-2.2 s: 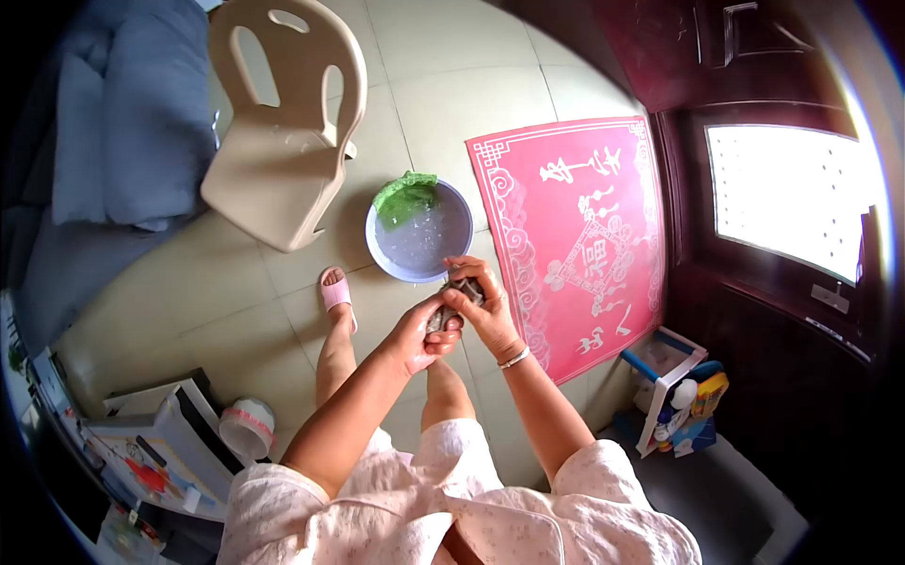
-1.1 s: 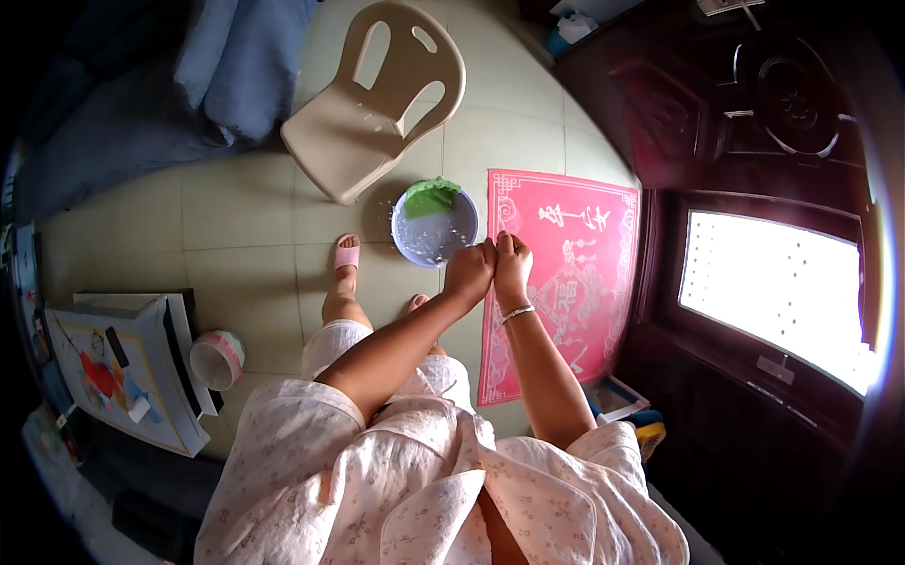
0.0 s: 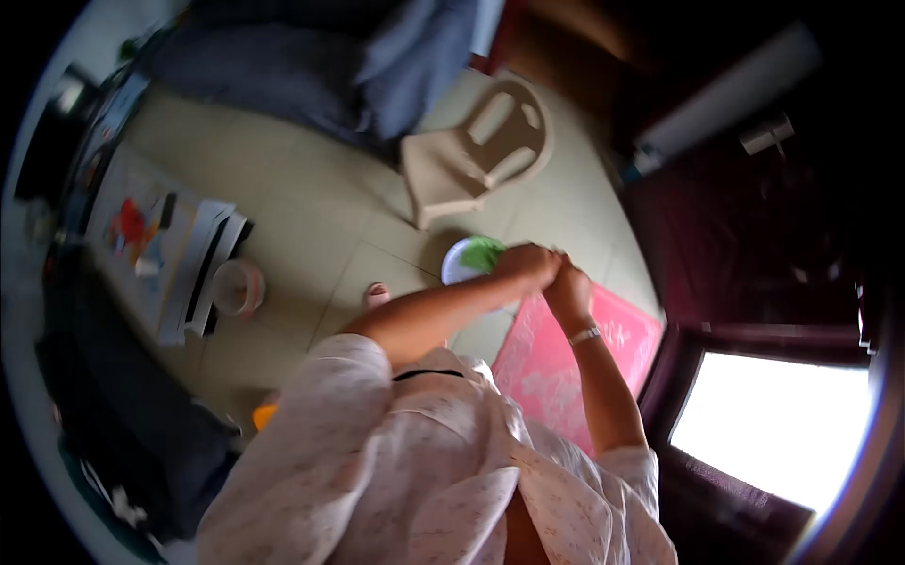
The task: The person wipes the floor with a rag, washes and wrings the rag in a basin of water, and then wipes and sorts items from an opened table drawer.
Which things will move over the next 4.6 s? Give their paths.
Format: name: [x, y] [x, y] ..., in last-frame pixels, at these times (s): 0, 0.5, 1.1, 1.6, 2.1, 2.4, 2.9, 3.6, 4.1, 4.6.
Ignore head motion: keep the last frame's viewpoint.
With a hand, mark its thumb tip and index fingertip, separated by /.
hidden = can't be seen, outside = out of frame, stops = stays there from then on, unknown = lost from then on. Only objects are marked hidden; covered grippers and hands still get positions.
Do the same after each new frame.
gray-brown rag: hidden [502, 264] [297, 329] [219, 379] [265, 309] [295, 272] [245, 302] [305, 228] [288, 266] [292, 298]
left hand: [556, 256]/[538, 269] [496, 252]/[491, 265] [292, 352]/[307, 348] [242, 379]/[226, 354] [266, 321]/[266, 318] [293, 295]/[293, 294] [263, 322]/[263, 308] [263, 329]/[263, 324] [246, 319]/[243, 314] [249, 341]/[250, 339]
right hand: [545, 267]/[553, 258] [497, 275]/[505, 238] [316, 296]/[313, 291] [222, 372]/[215, 369] [297, 286]/[293, 282] [308, 260]/[306, 258] [246, 279]/[240, 288] [299, 222]/[302, 221] [292, 289]/[289, 281] [299, 296]/[292, 295]

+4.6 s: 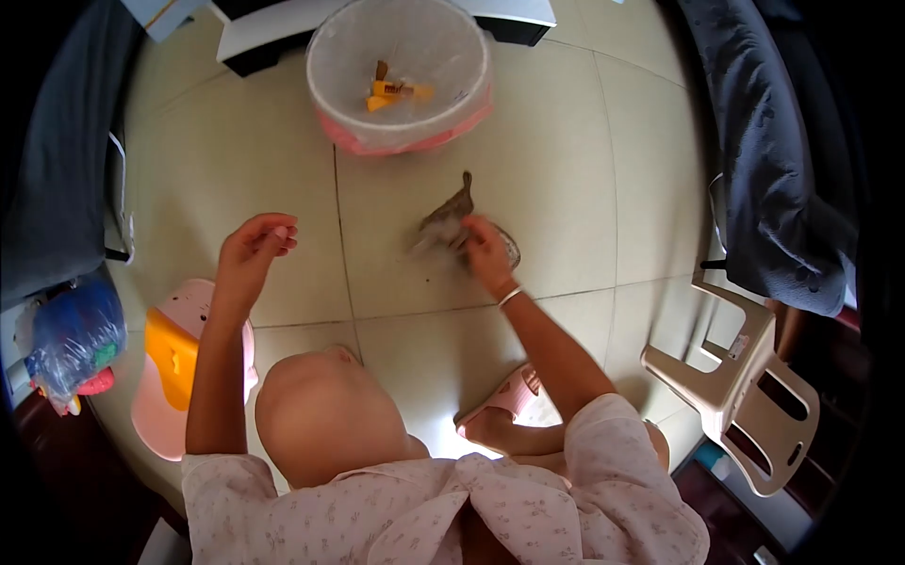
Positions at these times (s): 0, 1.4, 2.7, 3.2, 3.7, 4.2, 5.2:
gray-brown rag: [455, 226] [413, 288] [393, 310] [391, 184] outside hidden hidden
left hand: [284, 230]/[293, 222] [397, 297]/[398, 280] [314, 296]/[322, 290] [252, 272]/[270, 264] [340, 160]/[366, 105] unknown
right hand: [469, 243]/[463, 226] [427, 302]/[427, 283] [398, 321]/[380, 316] [405, 157]/[374, 147] outside unknown

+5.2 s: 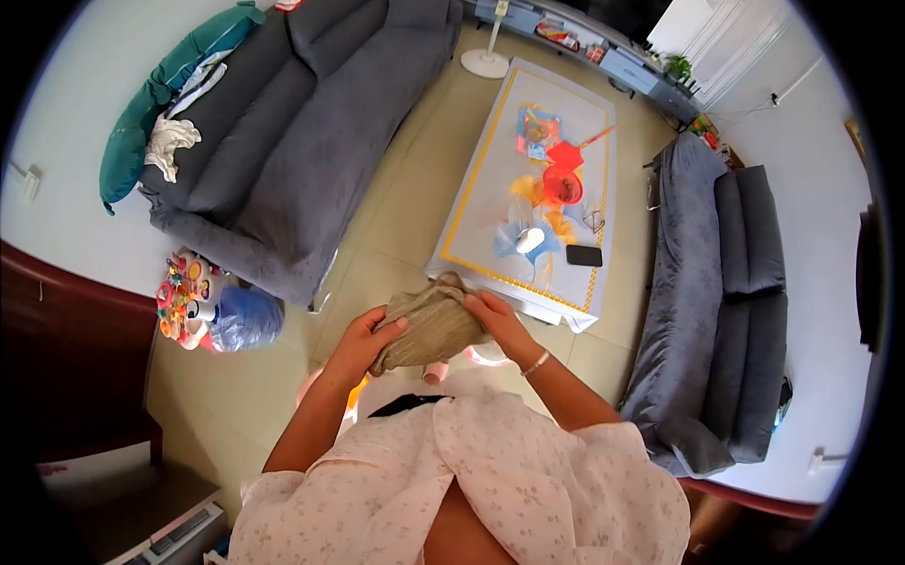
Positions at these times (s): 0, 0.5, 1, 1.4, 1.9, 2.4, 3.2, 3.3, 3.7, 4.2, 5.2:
gray-brown rag: [428, 325] [396, 222] [384, 150] [440, 136] [458, 164] [413, 190] [406, 197] [408, 200] [409, 183] [423, 150] [412, 169]
left hand: [402, 319]/[409, 315] [404, 227]/[410, 226] [375, 132]/[369, 138] [425, 108]/[429, 110] [446, 151]/[447, 154] [460, 188]/[464, 187] [419, 175]/[417, 175] [414, 173]/[412, 172] [407, 171]/[408, 171] [400, 141]/[407, 145] [415, 165]/[421, 172]
right hand: [468, 301]/[462, 308] [399, 211]/[381, 219] [407, 149]/[386, 151] [460, 135]/[444, 135] [469, 172]/[465, 166] [416, 198]/[418, 195] [403, 201]/[408, 201] [403, 197]/[404, 198] [402, 184]/[404, 187] [410, 156]/[416, 152] [436, 204]/[442, 222]

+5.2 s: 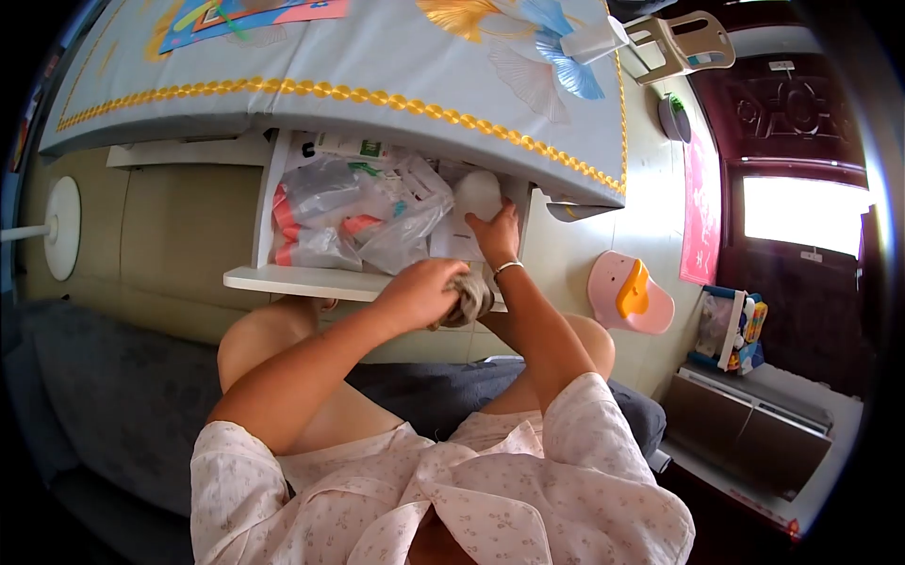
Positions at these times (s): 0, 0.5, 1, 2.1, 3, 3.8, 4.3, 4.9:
gray-brown rag: [468, 298] [436, 229] [450, 242] [462, 312] [538, 325] [522, 353] [499, 287] [535, 275]
translucent white plastic box: [478, 196] [504, 228] [501, 206] [488, 239] [473, 294] [449, 213] [472, 201] [477, 212]
left hand: [453, 293]/[462, 271] [415, 198]/[416, 195] [451, 214]/[473, 208] [453, 294]/[474, 210] [463, 292]/[509, 251] [407, 185]/[448, 176] [411, 183]/[443, 169] [434, 181]/[476, 191]
right hand: [468, 218]/[505, 200] [531, 251]/[529, 228] [497, 237]/[551, 195] [492, 336]/[555, 214] [532, 352]/[572, 286] [522, 366]/[534, 324] [525, 285]/[532, 248] [559, 272]/[560, 253]

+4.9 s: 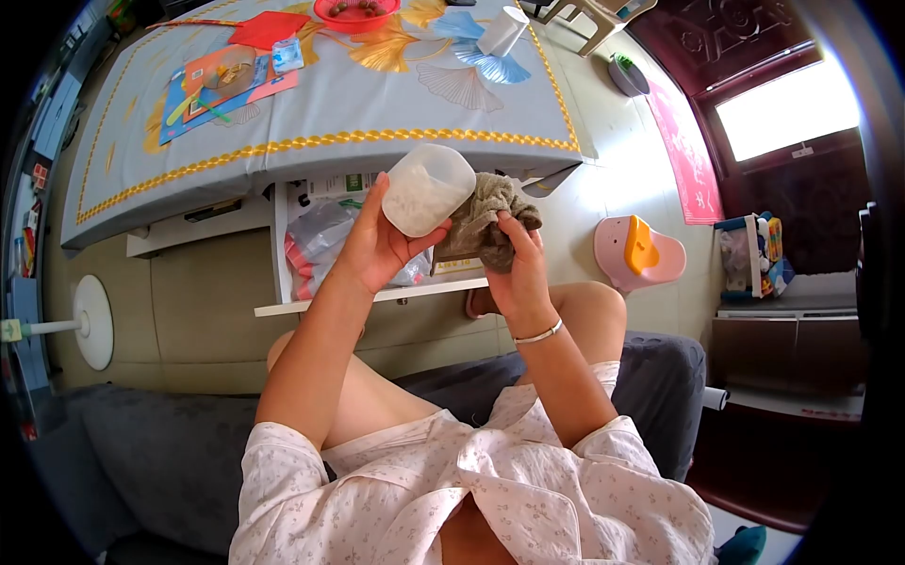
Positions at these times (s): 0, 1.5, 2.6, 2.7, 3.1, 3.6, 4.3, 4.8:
gray-brown rag: [489, 223] [483, 211] [485, 318] [490, 314] [505, 304] [487, 252] [454, 241] [465, 254]
translucent white plastic box: [427, 189] [418, 194] [455, 242] [467, 250] [477, 252] [466, 206] [458, 217] [458, 217]
left hand: [383, 173]/[425, 176] [402, 187]/[384, 166] [433, 221]/[423, 221] [450, 232]/[436, 231] [462, 237]/[450, 240] [437, 273]/[425, 273] [460, 272]/[439, 224] [457, 273]/[455, 248]
right hand: [506, 213]/[505, 199] [454, 225]/[477, 162] [472, 283]/[491, 252] [476, 284]/[495, 259] [498, 268]/[497, 263] [467, 229]/[496, 214] [451, 244]/[455, 219] [471, 185]/[469, 177]

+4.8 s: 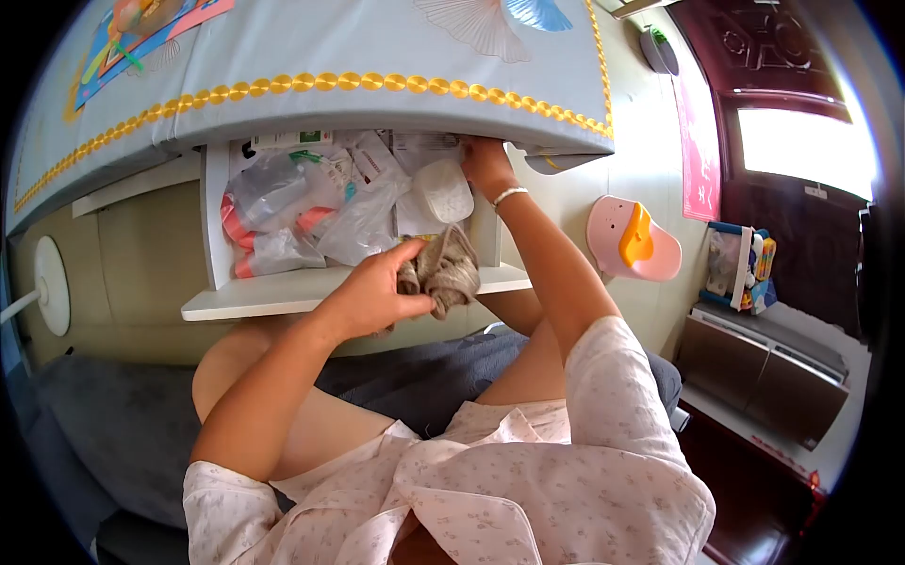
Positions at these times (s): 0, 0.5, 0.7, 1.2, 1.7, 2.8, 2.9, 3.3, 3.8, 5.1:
gray-brown rag: [443, 271] [434, 254] [436, 258] [448, 290] [451, 305] [453, 323] [456, 338] [434, 380] stops
translucent white plastic box: [443, 191] [443, 191] [443, 191] [443, 191] [443, 191] [434, 168] stops
clear plastic bags with red trim: [308, 209] [308, 209] [308, 209] [308, 209] [308, 209] [308, 209] [308, 209] [273, 223] [250, 233] [248, 261]
left hand: [428, 302]/[430, 257] [424, 287]/[425, 235] [428, 294]/[431, 245] [433, 320]/[438, 266] [437, 334]/[447, 282] [431, 354]/[452, 299] [428, 365]/[453, 315] [409, 396]/[446, 358] [394, 389]/[438, 363] [394, 397]/[426, 375]
right hand: [464, 148]/[462, 135] [456, 130]/[459, 113] [458, 147]/[457, 150] [449, 193]/[434, 193] [462, 185]/[447, 186] [439, 188]/[444, 132] [409, 206]/[401, 150] [344, 247]/[305, 244] [289, 214]/[252, 189] [277, 253]/[248, 237]

